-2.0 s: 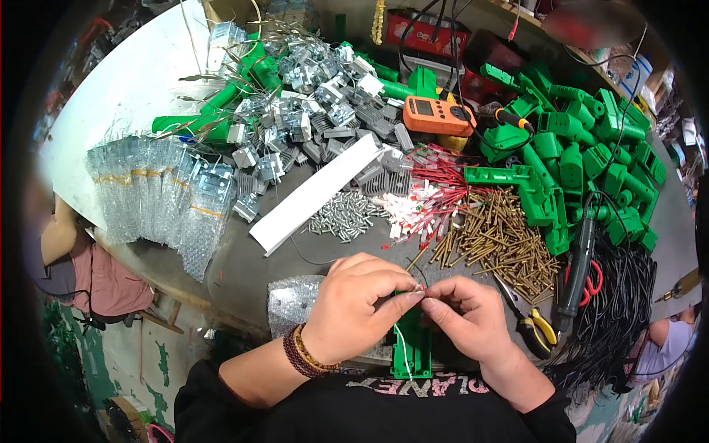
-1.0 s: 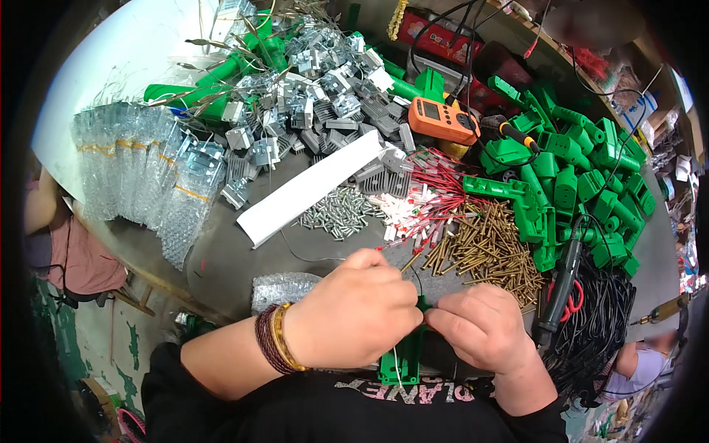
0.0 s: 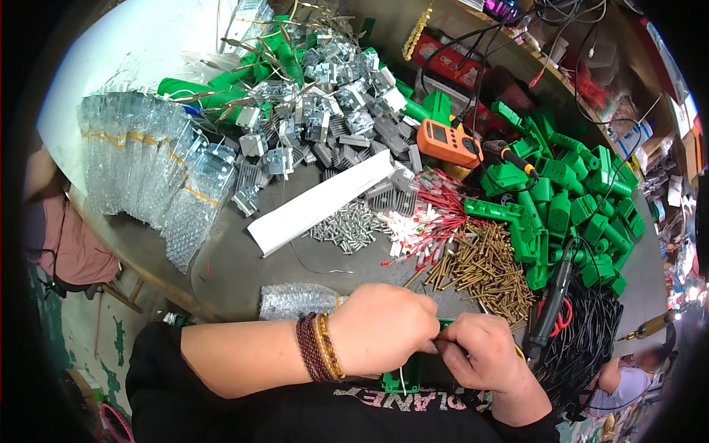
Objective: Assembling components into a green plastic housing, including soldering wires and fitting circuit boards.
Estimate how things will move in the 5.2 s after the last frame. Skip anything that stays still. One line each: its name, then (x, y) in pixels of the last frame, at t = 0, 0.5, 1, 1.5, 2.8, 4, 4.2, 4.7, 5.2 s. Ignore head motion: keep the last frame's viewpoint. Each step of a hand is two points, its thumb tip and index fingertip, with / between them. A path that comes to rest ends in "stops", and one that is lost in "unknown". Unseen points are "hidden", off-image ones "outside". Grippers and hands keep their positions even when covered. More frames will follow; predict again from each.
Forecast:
small white insulating sleeve: hidden hidden hidden (397, 229) hidden hidden hidden (424, 312) (424, 312)
left hand: (424, 349)/(411, 338) (433, 332)/(426, 327) (434, 339)/(421, 330) (436, 334)/(430, 324) (427, 335)/(427, 313) (410, 298)/(397, 295) (404, 298)/(393, 296) (405, 359)/(422, 352) (416, 361)/(423, 354)
right hand: (443, 344)/(448, 338) (449, 336)/(454, 334) (452, 337)/(461, 337) (413, 232)/(421, 230) (441, 332)/(439, 321) (423, 309)/(422, 292) (446, 321)/(446, 306) (432, 382)/(434, 374) (436, 358)/(442, 349)

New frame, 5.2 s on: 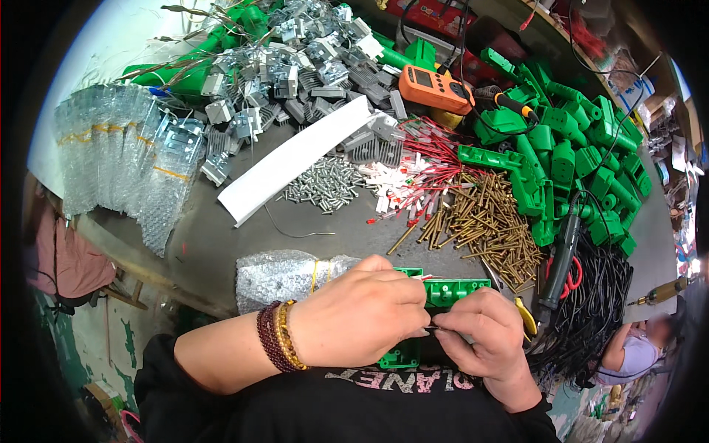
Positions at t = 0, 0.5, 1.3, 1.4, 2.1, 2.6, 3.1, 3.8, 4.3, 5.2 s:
green housing with bubble-wrapped metal plate: (432, 290) (432, 290) (432, 290) (432, 290) (432, 290) (432, 290) (432, 290) (429, 289) (401, 298) (384, 279)
black power cord: hidden hidden hidden hidden hidden hidden hidden hidden (616, 289) (650, 266)
left hand: (412, 335)/(418, 327) (413, 331)/(412, 323) (412, 326)/(406, 323) (413, 326)/(404, 323) (413, 319)/(410, 316) (418, 314)/(415, 311) (424, 319)/(414, 310) (397, 318)/(393, 313) (363, 328)/(376, 260) (348, 328)/(374, 259)
right hand: (434, 331)/(440, 320) (433, 331)/(440, 321) (440, 328)/(447, 324) (439, 330)/(447, 324) (444, 324)/(446, 317) (445, 321)/(451, 316) (461, 324)/(471, 304) (423, 320)/(442, 312) (610, 284)/(618, 283) (647, 258)/(645, 263)

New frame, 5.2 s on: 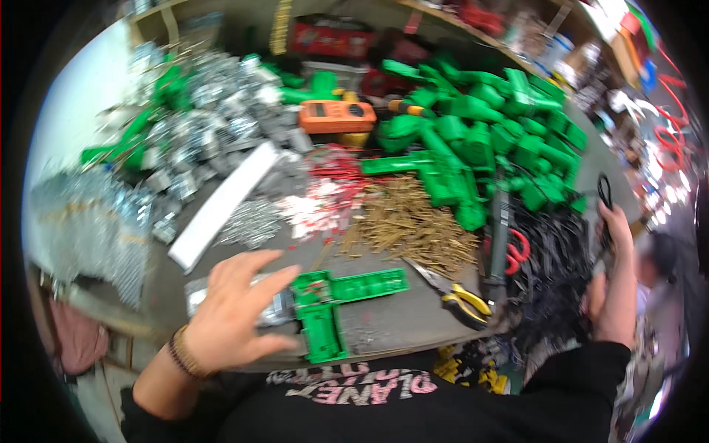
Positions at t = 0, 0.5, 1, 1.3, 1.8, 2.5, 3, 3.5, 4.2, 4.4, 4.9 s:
black power cord: (606, 213) (577, 208) (403, 365) (388, 329) (386, 345) (387, 349) (388, 352) (390, 357) (381, 355) (382, 364) (386, 364)
small white insulating sleeve: hidden hidden hidden hidden hidden (362, 340) (356, 344) (370, 352) (370, 349) (377, 358) (372, 361)
left hand: (291, 339)/(292, 276) (475, 371)/(483, 326) (362, 374)/(359, 366) (366, 314)/(367, 286) (347, 203)/(339, 203) (349, 346)/(348, 337) (359, 348)/(356, 342) (364, 356)/(358, 348) (364, 359)/(359, 352) (367, 369)/(369, 360) (353, 370)/(352, 357)
right hand: (599, 206)/(600, 212) (591, 178)/(578, 132) (399, 372)/(397, 355) (397, 339)/(393, 337) (399, 335)/(390, 337) (389, 348)/(375, 336) (395, 350)/(390, 341) (388, 359)/(379, 350) (382, 359)/(373, 338) (381, 371)/(372, 324) (381, 360)/(368, 344)

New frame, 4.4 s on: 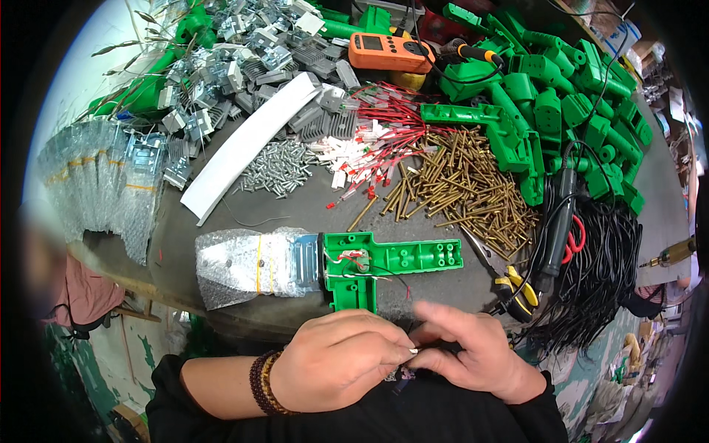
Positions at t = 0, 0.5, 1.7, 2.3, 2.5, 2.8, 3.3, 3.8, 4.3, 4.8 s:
black power cord: (415, 360) (420, 359) (432, 298) (418, 327) (435, 300) (417, 306) (412, 331) (478, 300) (448, 269) (445, 266)
left hand: (396, 362)/(401, 355) (379, 360)/(381, 347) (361, 293)/(367, 281) (361, 309)/(368, 297) (361, 311)/(368, 300) (366, 315)/(371, 299) (365, 316)/(371, 305) (387, 284)/(401, 267) (405, 264)/(411, 254) (405, 258)/(408, 246)
right hand: (412, 365)/(414, 311) (414, 351)/(403, 333) (392, 287)/(399, 282) (397, 314)/(395, 306) (398, 308)/(399, 297) (395, 310)/(389, 295) (394, 319)/(397, 309) (449, 311)/(444, 293) (424, 272)/(425, 263) (408, 274)/(418, 262)

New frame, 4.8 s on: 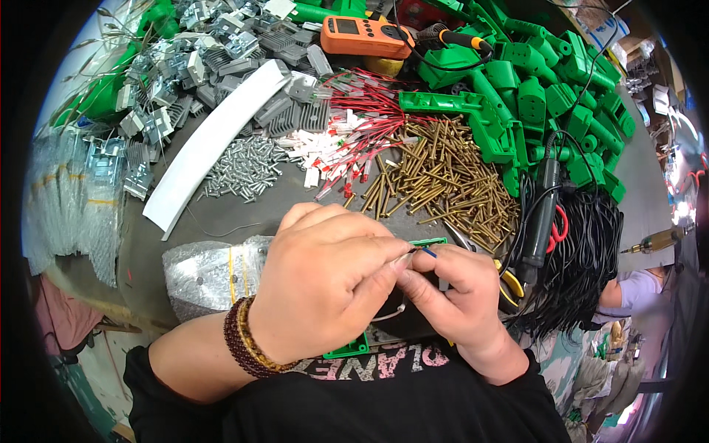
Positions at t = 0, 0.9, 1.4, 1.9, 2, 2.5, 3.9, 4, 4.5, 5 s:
black power cord: (436, 271) (431, 275) (434, 282) (437, 288) (438, 290) (449, 292) (464, 292) (457, 292) (445, 292) (460, 282)
small white insulating sleeve: hidden hidden hidden hidden hidden (313, 137) (446, 262) (443, 268) (434, 267) (415, 271)
left hand: (393, 266)/(396, 253) (403, 280)/(399, 276) (398, 281)/(397, 279) (398, 287)/(399, 283) (399, 287)/(400, 284) (400, 285)/(404, 276) (405, 281)/(407, 271) (405, 282)/(407, 272) (398, 284)/(411, 228) (403, 280)/(398, 271)
right hand: (396, 280)/(405, 267) (416, 276)/(438, 264) (463, 224)/(484, 273) (429, 289)/(438, 280) (424, 283)/(441, 277) (330, 143)/(340, 139) (452, 271)/(454, 255) (445, 275)/(446, 257) (425, 279)/(428, 257) (432, 264)/(442, 254)

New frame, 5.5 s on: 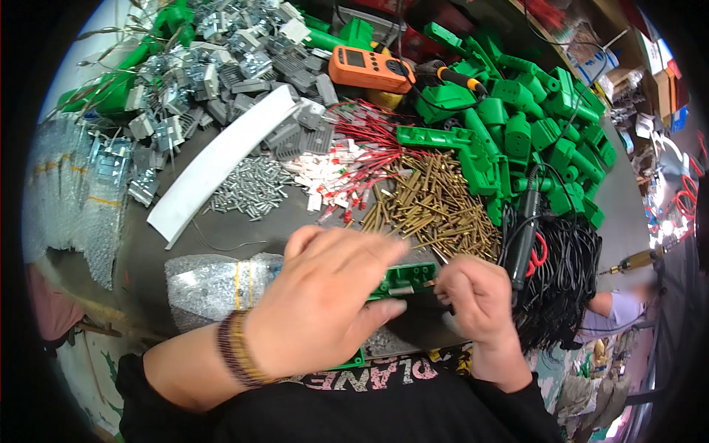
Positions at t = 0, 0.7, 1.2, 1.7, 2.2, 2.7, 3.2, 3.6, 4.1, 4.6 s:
black and orange soldering iron: (452, 76) (452, 76) (463, 80) (542, 172) (434, 243) (433, 241) (432, 242) (432, 243) (442, 241) (430, 244)
folded white paper strip: (218, 161) (218, 161) (226, 160) (183, 207) (201, 221) (213, 223) (210, 224) (209, 225) stops
thin solder wire: (206, 241) (206, 241) (184, 163) (181, 169) (177, 177) stops
left hand: (383, 314)/(390, 251) (267, 330)/(270, 252) (262, 241)/(250, 232) (246, 331)/(254, 333) (286, 332)/(287, 332) (298, 330)/(294, 334) (296, 330)/(291, 334) unknown
right hand: (434, 285)/(441, 287) (436, 303)/(446, 287) (480, 95)/(495, 70) (618, 165)/(594, 127) (538, 176)/(490, 154) (545, 180)/(498, 153) (548, 182)/(498, 155) (547, 184)/(502, 153) (556, 186)/(514, 150) (549, 184)/(501, 154)

